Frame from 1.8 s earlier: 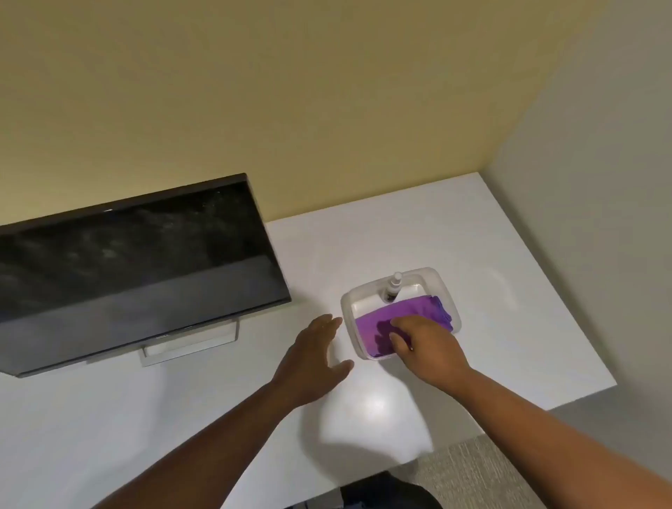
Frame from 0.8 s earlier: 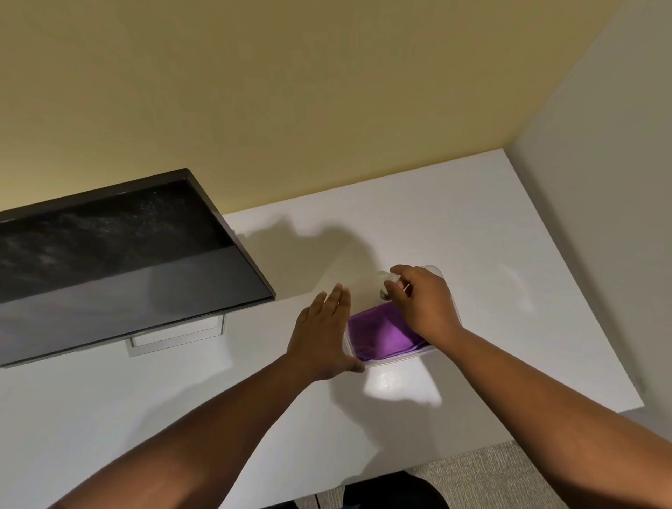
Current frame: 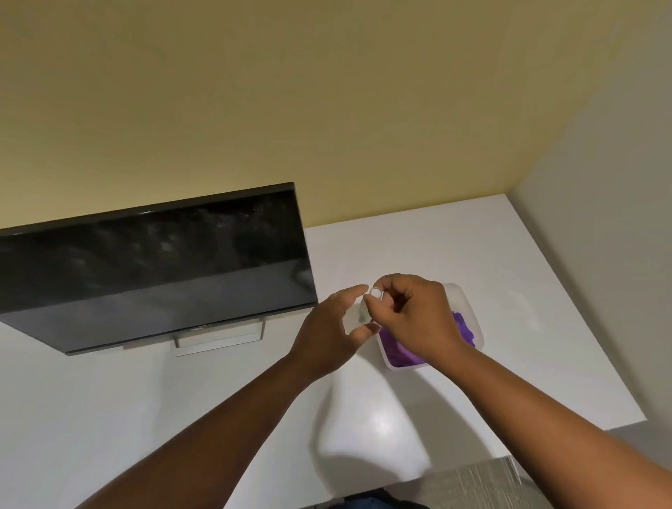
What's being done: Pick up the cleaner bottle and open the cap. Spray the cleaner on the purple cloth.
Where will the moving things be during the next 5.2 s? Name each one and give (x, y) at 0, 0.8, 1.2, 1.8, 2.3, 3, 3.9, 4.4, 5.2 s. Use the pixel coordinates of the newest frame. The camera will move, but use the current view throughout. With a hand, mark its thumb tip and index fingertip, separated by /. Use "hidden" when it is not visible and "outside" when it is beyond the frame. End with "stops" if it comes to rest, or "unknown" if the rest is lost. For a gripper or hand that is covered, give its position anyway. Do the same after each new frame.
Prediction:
small white spray bottle with green label: (370, 306) (284, 331) (285, 341) (291, 351) (283, 359) (336, 336) (353, 332) (352, 324) (351, 325)
small clear bottle cap: (376, 293) (269, 304) (270, 313) (277, 321) (264, 327) hidden (316, 342) (321, 340) (322, 340)
left hand: (379, 320)/(374, 291) (278, 331)/(284, 321) (251, 303)/(281, 307) (260, 308)/(287, 319) (241, 309)/(274, 320) (286, 337)/(289, 342) (319, 344)/(319, 336) (325, 342)/(323, 333) (327, 348)/(318, 326)
right hand: (370, 297)/(371, 301) (274, 364)/(279, 301) (262, 372)/(281, 294) (268, 375)/(284, 311) (261, 376)/(273, 325) (322, 350)/(324, 332) (353, 335)/(344, 325) (356, 331)/(347, 317) (352, 335)/(346, 307)

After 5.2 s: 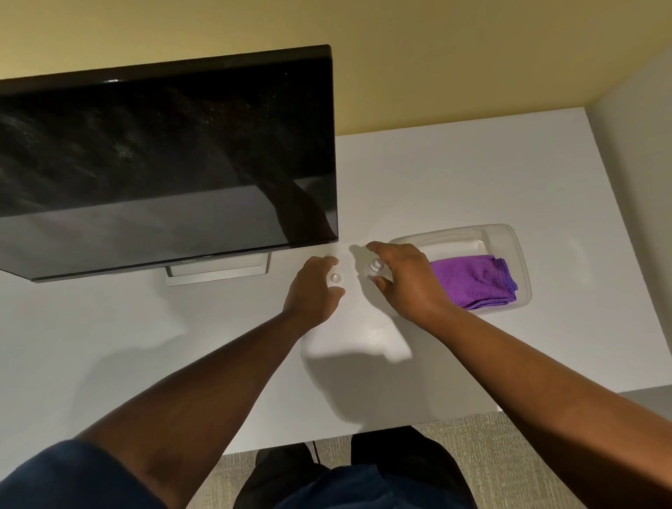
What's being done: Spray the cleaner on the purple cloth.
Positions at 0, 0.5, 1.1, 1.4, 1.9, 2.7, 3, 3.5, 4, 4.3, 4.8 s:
purple cloth: (470, 281) (470, 281) (470, 281) (450, 287) (443, 286) (485, 296) (336, 314) (178, 353) (196, 374) (202, 384) (148, 400)
left hand: (343, 289)/(332, 263) (375, 315)/(365, 299) (451, 322)/(446, 231) (443, 322)/(435, 231) (444, 318)/(435, 227) (439, 266)/(403, 223) (305, 269)/(318, 247) (107, 304)/(163, 283) (177, 353)/(193, 311) (202, 365)/(204, 330) (117, 389)/(161, 344)
right hand: (376, 279)/(371, 246) (411, 295)/(417, 259) (471, 291)/(469, 283) (466, 278)/(466, 278) (461, 277)/(457, 275) (481, 275)/(474, 268) (351, 300)/(339, 277) (193, 326)/(196, 305) (160, 398)/(208, 312) (163, 457)/(206, 322) (158, 452)/(154, 353)

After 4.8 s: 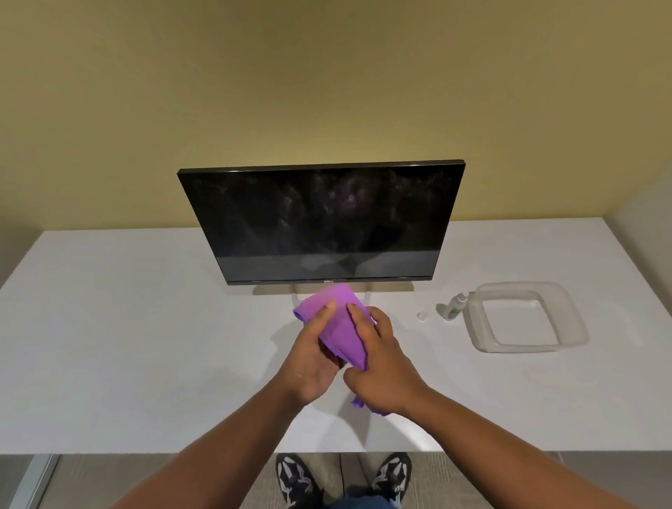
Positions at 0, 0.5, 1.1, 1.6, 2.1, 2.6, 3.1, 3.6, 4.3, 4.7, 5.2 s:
small white spray bottle with green label: (455, 305) (455, 305) (455, 305) (460, 302) (466, 300) (441, 298) (401, 310) (377, 318) (368, 352) (366, 363) (363, 361)
purple cloth: (342, 332) (313, 327) (356, 343) (368, 351) (359, 350) (352, 340) (332, 335) (323, 322) (327, 320) (329, 323) (330, 328)
left hand: (341, 310)/(342, 307) (301, 300)/(328, 304) (333, 302)/(355, 306) (340, 313)/(354, 315) (328, 311)/(344, 311) (321, 299)/(346, 304) (305, 293)/(324, 297) (292, 286)/(315, 289) (300, 284)/(325, 288) (302, 287)/(327, 290) (302, 291)/(327, 296)
right hand: (343, 369)/(350, 302) (327, 389)/(319, 319) (428, 329)/(448, 297) (458, 304)/(464, 296) (468, 295)/(468, 294) (456, 269)/(446, 258) (384, 305)/(394, 262) (366, 332)/(358, 286) (361, 363)/(345, 316) (359, 373)/(343, 328) (356, 376)/(343, 330)

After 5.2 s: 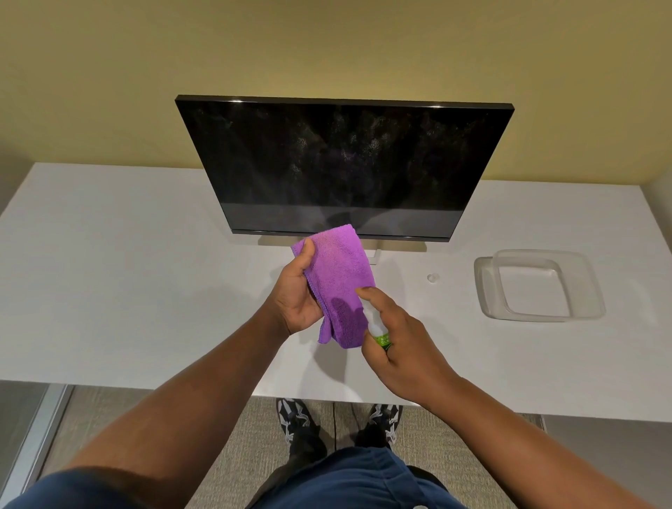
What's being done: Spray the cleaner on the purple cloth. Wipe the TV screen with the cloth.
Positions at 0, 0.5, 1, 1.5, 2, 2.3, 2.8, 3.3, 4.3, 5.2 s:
small white spray bottle with green label: (376, 324) (381, 320) (395, 324) (474, 277) stops
purple cloth: (339, 285) (339, 290) (346, 282) (381, 283) (393, 286) (391, 289) (385, 282) (381, 274) (216, 277) (247, 259)
left hand: (312, 246)/(338, 252) (309, 248)/(337, 254) (311, 240)/(341, 246) (352, 240)/(381, 250) (362, 246)/(389, 254) (358, 251)/(382, 257) (352, 244)/(376, 249) (338, 227)/(370, 234) (187, 261)/(203, 228) (236, 260)/(230, 192)
right hand: (366, 337)/(356, 291) (371, 331)/(364, 289) (377, 334)/(384, 289) (472, 271)/(467, 272) (471, 268)/(469, 268) (473, 275)/(474, 275) (474, 274)/(478, 270) (433, 244)/(424, 247) (219, 232)/(228, 232) (261, 223)/(241, 219)

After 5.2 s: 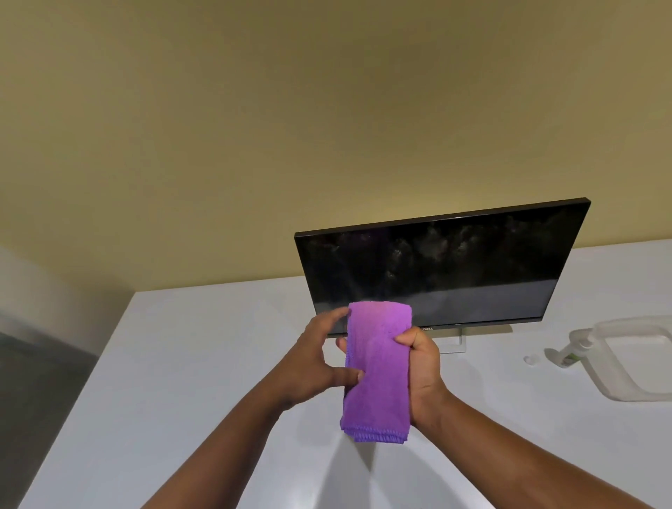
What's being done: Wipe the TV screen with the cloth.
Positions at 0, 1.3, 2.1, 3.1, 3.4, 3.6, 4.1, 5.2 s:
purple cloth: (377, 370) (334, 302) (346, 269) (333, 251) (287, 248) (295, 258) (309, 245) (345, 272)
left hand: (371, 373)/(351, 308) (294, 259)/(305, 228) (294, 246)/(302, 225) (294, 247)/(301, 229) (294, 261)/(299, 235) (295, 267)/(301, 239) (294, 257)/(305, 239) (292, 241)/(316, 230)
right hand: (386, 334)/(358, 330) (337, 286)/(353, 259) (338, 274)/(354, 245) (326, 257)/(335, 229) (280, 256)/(280, 232) (295, 273)/(294, 243) (301, 254)/(309, 224) (338, 283)/(347, 261)

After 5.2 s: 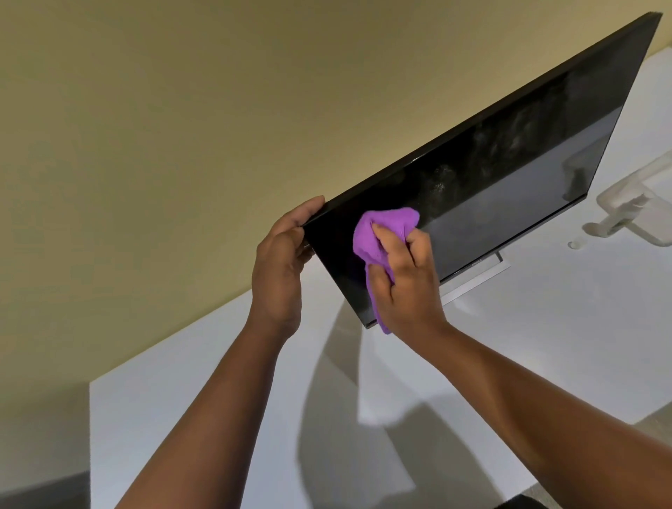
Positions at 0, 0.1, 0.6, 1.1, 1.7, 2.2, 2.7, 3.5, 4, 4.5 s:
purple cloth: (380, 244) (361, 230) (356, 228) (364, 226) (349, 238) (342, 245) (348, 244) (388, 308) (385, 320) (391, 336)
left hand: (297, 234)/(325, 203) (298, 233)/(325, 203) (301, 242)/(325, 203) (320, 259)/(326, 192) (318, 263)/(287, 163) (315, 267)/(286, 166) (322, 268)/(313, 173) (324, 269)/(334, 193) (323, 264)/(337, 192) (330, 265)/(342, 192)
right hand: (377, 261)/(377, 227) (353, 252)/(351, 216) (349, 253)/(347, 218) (345, 256)/(342, 231) (336, 266)/(328, 240) (329, 274)/(322, 247) (337, 278)/(334, 245) (381, 296)/(380, 282) (389, 311)/(389, 304) (394, 329)/(394, 323)

